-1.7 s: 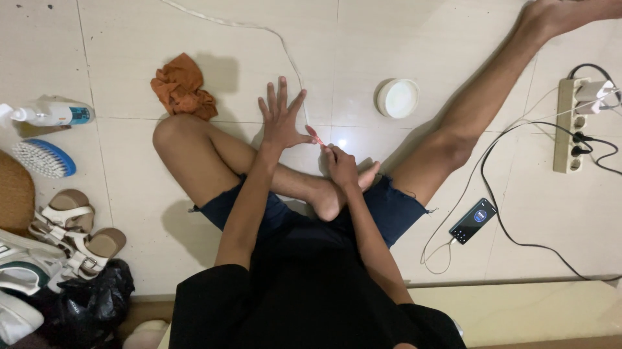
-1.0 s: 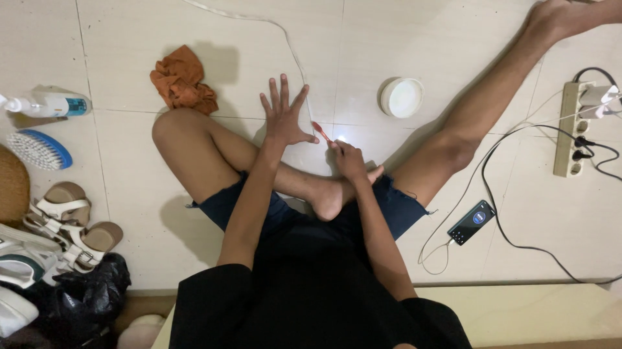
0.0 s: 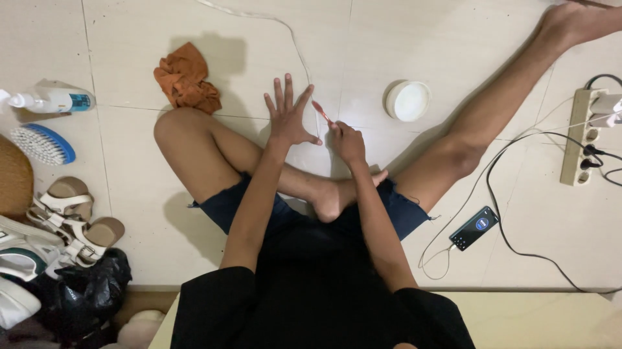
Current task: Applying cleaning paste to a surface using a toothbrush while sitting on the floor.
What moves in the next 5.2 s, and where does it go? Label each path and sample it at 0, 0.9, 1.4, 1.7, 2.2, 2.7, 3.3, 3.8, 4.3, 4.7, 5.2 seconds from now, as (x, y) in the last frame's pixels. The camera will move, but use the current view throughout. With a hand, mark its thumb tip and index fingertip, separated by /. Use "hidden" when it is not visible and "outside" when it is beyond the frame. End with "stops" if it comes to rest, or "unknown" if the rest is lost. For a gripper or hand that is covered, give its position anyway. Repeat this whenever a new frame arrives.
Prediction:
red toothbrush: (328, 119) (329, 128) (324, 112) (324, 127) (323, 131) (326, 128) (325, 130) (330, 105) (332, 122) (333, 128) (330, 122)
right hand: (333, 124)/(332, 125) (335, 133)/(331, 142) (328, 118)/(331, 119) (329, 132)/(328, 133) (329, 135)/(327, 136) (332, 134)/(330, 135) (330, 135)/(328, 138) (336, 106)/(339, 111) (339, 118)/(344, 121) (339, 128)/(341, 131) (337, 122)/(337, 122)

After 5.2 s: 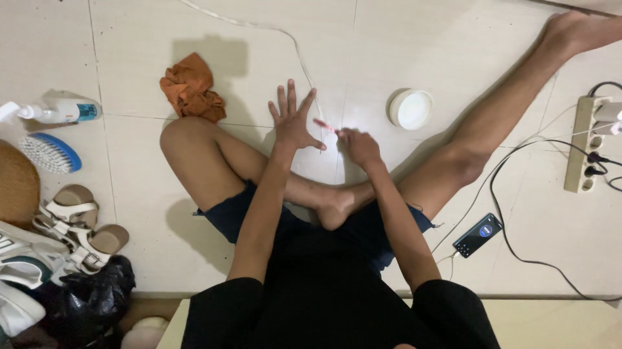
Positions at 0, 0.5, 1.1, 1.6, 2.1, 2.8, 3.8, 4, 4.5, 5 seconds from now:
red toothbrush: (333, 131) (335, 121) (334, 123) (334, 116) (339, 119) (339, 141) (336, 128) (339, 141) (340, 135) (337, 130)
left hand: (325, 149)/(313, 90) (326, 150)/(313, 89) (325, 150)/(313, 89) (328, 136)/(312, 75) (326, 138)/(316, 81) stops
right hand: (340, 131)/(340, 131) (341, 126)/(343, 126) (342, 126)/(343, 128) (340, 120)/(342, 123) (345, 121)/(345, 126) (346, 142)/(346, 144) (342, 133)/(344, 134) (345, 143)/(347, 144) (346, 140)/(348, 141) (342, 134)/(345, 135)

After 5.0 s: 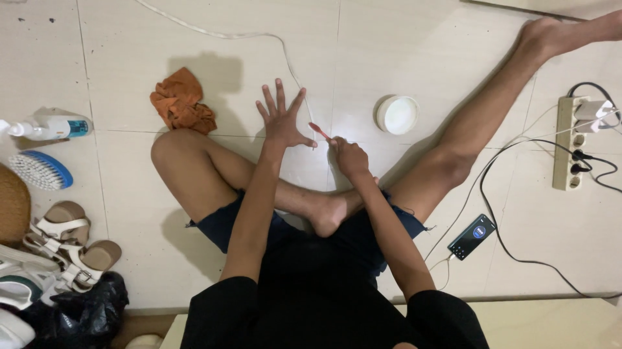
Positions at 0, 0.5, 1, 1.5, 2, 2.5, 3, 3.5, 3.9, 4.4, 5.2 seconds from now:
red toothbrush: (327, 138) (329, 144) (332, 155) (322, 131) (340, 146) stops
orange cloth: (182, 102) (182, 102) (182, 102) (182, 102) (182, 102) (182, 102) (182, 102) (188, 94) (207, 94) stops
left hand: (316, 148)/(303, 89) (316, 148)/(303, 89) (316, 148)/(303, 90) (316, 148)/(303, 91) (315, 146)/(305, 89) (272, 115)/(275, 119) (255, 112)/(246, 112) (196, 116)/(183, 104) (202, 110)/(200, 94) (209, 105)/(198, 96) (198, 87)/(188, 94)
right hand: (332, 141)/(335, 143) (336, 148)/(338, 149) (339, 162)/(342, 163) (328, 136)/(331, 139) (342, 153)/(342, 158) stops

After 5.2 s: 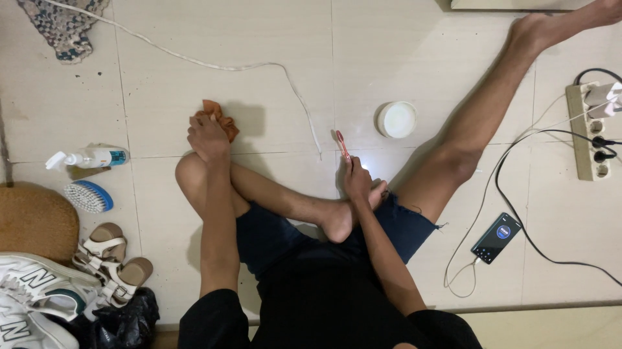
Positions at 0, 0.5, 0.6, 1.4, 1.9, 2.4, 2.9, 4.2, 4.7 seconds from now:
orange cloth: (219, 120) (222, 124) (223, 124) (209, 117) (210, 121) (209, 128) stops
left hand: (214, 114)/(206, 121) (218, 127)/(211, 125) (217, 120)/(212, 126) (216, 125)/(202, 115) (215, 111)/(198, 123) (292, 135)/(294, 138) (279, 140)/(278, 141) (296, 133)/(286, 124) (321, 150)/(303, 112)

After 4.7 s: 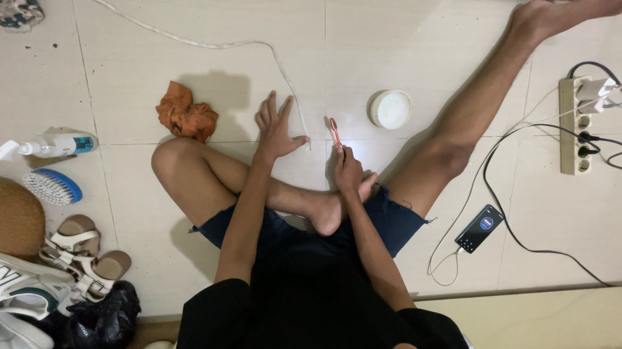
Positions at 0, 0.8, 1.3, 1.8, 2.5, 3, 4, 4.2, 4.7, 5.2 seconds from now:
red toothbrush: (337, 141) (337, 140) (337, 139) (323, 143) (316, 134) (314, 130) (312, 135) (308, 137) stops
left hand: (308, 139)/(290, 97) (311, 140)/(295, 96) (312, 145)/(295, 96) (313, 145)/(296, 95) (308, 151)/(293, 98) (309, 152)/(292, 97) (309, 152)/(292, 97) (307, 152)/(291, 97) stops
right hand: (340, 147)/(339, 153) (340, 147)/(340, 152) (340, 147)/(339, 153) (330, 148)/(330, 156) (323, 136)/(323, 142) (317, 127)/(320, 133) (320, 142)/(319, 135) (314, 153)/(309, 137) (311, 163)/(301, 138) (312, 160)/(303, 137)

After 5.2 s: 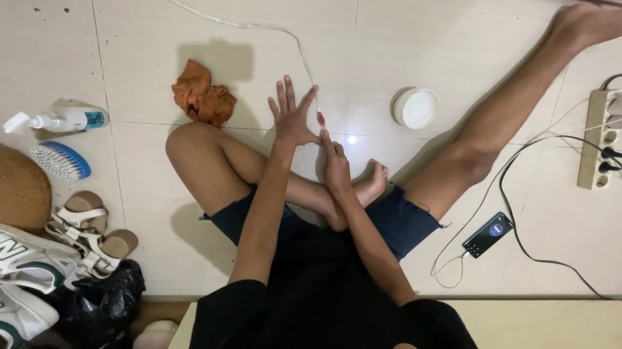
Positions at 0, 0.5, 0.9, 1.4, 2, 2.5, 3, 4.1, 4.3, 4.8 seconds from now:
red toothbrush: (324, 130) (324, 119) (322, 125) (323, 134) (328, 132) (326, 118) (321, 119) (338, 145) (329, 148) (324, 152)
white shoelace: (288, 32) (287, 32) (287, 31) (288, 32) (287, 32) (287, 31) (287, 33) (267, 66) (277, 71) (278, 72)
left hand: (323, 143)/(315, 86) (320, 143)/(315, 86) (321, 143)/(316, 86) (323, 143)/(316, 85) (325, 145)/(315, 85) (325, 146)/(315, 86) (320, 145)/(314, 87) (324, 167)/(310, 111) stops
right hand: (331, 154)/(324, 130) (330, 145)/(324, 121) (330, 149)/(320, 126) (331, 157)/(325, 135) (334, 160)/(328, 137) (328, 146)/(327, 121) (326, 142)/(322, 122) (340, 162)/(339, 143) (337, 168)/(329, 147) (329, 173)/(325, 154)

